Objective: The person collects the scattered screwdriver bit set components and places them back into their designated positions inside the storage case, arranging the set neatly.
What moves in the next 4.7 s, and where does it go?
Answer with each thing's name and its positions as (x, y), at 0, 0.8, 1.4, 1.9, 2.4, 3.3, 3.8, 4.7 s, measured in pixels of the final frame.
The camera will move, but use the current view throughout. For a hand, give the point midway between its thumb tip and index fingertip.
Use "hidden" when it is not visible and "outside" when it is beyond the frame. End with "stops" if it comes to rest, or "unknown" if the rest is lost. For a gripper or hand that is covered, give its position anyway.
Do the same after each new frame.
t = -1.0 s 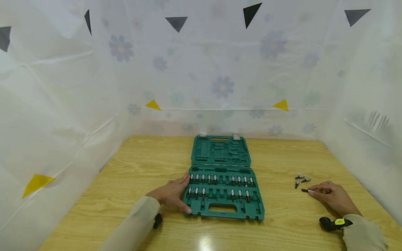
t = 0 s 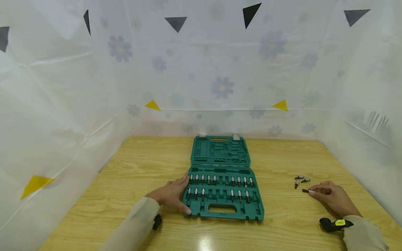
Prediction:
silver socket with black screwdriver bit: (308, 191) (310, 187) (299, 181) (280, 177) (259, 174) (240, 173) (230, 176) (213, 185)
right hand: (311, 190) (313, 187) (303, 181) (284, 177) (263, 174) (242, 174) (232, 176) (215, 184)

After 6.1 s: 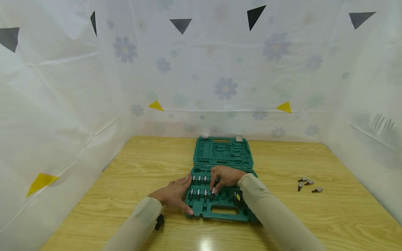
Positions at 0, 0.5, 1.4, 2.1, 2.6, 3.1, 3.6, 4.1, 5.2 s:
right hand: (214, 193) (213, 191) (212, 191) (209, 178) stops

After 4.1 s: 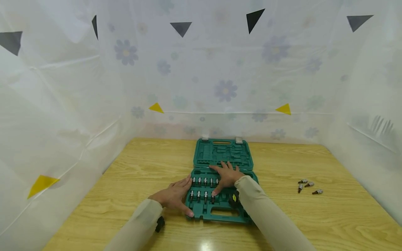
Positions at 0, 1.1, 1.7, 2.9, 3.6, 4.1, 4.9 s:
right hand: (212, 179) (215, 179) (223, 181) (256, 182) (278, 182) (296, 185) (317, 187)

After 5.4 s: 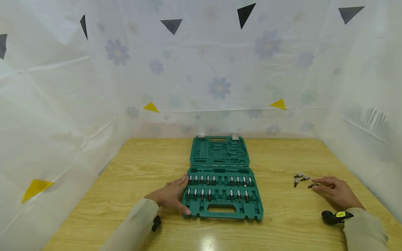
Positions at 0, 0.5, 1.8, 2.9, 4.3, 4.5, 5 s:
silver socket with black screwdriver bit: (313, 185) (312, 185) (312, 183) (293, 177) (248, 173) (242, 175) (236, 179)
right hand: (315, 184) (315, 185) (315, 183) (298, 178) (251, 175) (247, 176) (241, 178)

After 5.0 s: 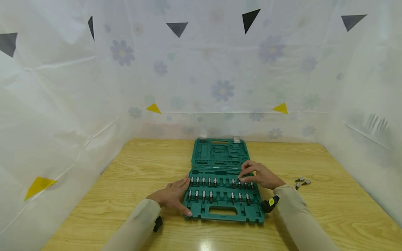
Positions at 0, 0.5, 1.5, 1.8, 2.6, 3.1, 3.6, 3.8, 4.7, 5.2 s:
silver socket with black screwdriver bit: (239, 181) (231, 183) (220, 191) (219, 194) (218, 197) stops
right hand: (243, 180) (234, 181) (220, 192) (220, 194) (219, 195) (218, 193) (218, 191) (218, 191) (214, 187) (214, 187)

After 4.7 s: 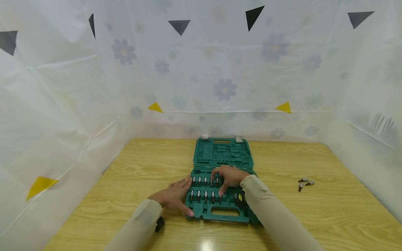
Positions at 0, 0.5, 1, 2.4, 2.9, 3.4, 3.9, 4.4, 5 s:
right hand: (216, 188) (216, 187) (216, 187) (231, 181) (245, 178) (263, 176) (281, 180) (291, 181) (301, 185)

